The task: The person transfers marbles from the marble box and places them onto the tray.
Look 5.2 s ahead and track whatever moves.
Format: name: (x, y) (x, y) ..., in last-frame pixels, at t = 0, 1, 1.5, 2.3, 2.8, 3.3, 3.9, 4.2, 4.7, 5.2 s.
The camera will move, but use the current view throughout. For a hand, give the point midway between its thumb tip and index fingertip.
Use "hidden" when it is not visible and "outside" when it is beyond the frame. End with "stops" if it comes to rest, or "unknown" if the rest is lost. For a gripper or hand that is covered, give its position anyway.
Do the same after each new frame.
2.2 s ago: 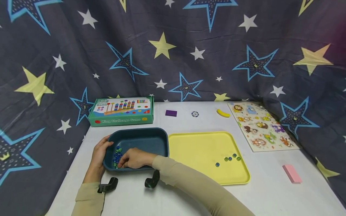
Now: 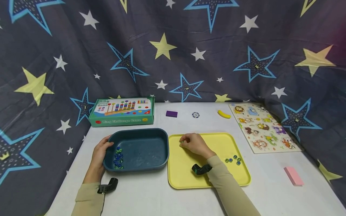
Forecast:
green glass marble: (181, 145) (216, 155) (237, 161) stops
green glass marble: hidden hidden hidden hidden (123, 167) (125, 167) (148, 147) (163, 141) (181, 140) (181, 145)
right hand: (185, 144) (164, 143) (139, 158) (127, 168) (128, 170) (130, 168) (152, 148) (167, 142) (186, 140) (186, 145)

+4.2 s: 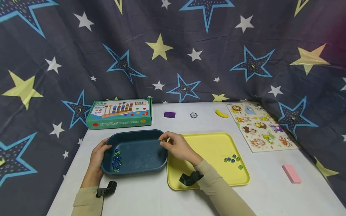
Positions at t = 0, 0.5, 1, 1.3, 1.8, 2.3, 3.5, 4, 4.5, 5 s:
green glass marble: (161, 142) (179, 141) (179, 146) (179, 146) (199, 155) (241, 173) stops
right hand: (165, 143) (184, 141) (184, 145) (184, 145) (180, 140) (152, 149) (124, 170) (124, 173) (124, 172) (127, 168)

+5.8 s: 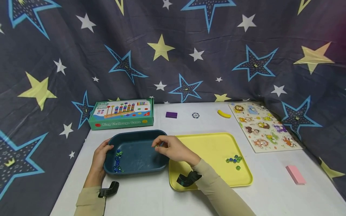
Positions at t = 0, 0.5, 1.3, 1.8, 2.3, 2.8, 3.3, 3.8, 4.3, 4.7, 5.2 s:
green glass marble: (154, 147) (172, 137) (180, 141) (180, 145) (180, 145) (199, 155) (237, 176) stops
green glass marble: hidden hidden hidden hidden hidden hidden hidden hidden (120, 170) (123, 169) (144, 152)
right hand: (159, 149) (178, 138) (186, 142) (185, 145) (186, 142) (165, 142) (136, 160) (128, 168) (125, 172) (128, 170) (149, 153)

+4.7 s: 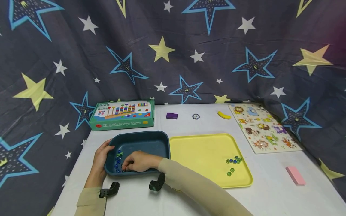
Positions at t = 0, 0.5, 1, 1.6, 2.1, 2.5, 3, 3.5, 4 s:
green glass marble: (124, 169) (145, 152) (172, 138) (179, 140) (178, 144) (178, 144) (234, 174) stops
right hand: (129, 170) (150, 154) (177, 137) (184, 141) (183, 144) (183, 145) (182, 135) (160, 144) (133, 162)

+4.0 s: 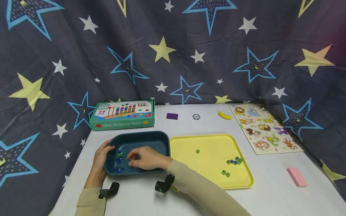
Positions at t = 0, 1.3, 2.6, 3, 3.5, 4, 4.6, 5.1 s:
blue glass marble: hidden (120, 171) (139, 160) (162, 143) (180, 140) (179, 146) (180, 144) (241, 179)
right hand: (133, 163) (125, 174) (144, 159) (166, 145) (184, 141) (184, 145) (184, 143) (159, 146)

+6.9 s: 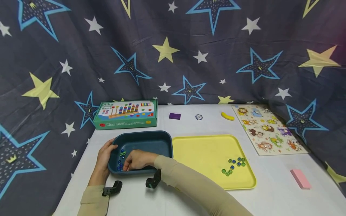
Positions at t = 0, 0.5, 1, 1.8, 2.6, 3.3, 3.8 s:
blue glass marble: (124, 169) (128, 166) (140, 158) (170, 137) (188, 136) (186, 144) (185, 144)
right hand: (130, 172) (133, 166) (144, 159) (175, 138) (192, 138) (190, 144) (190, 144)

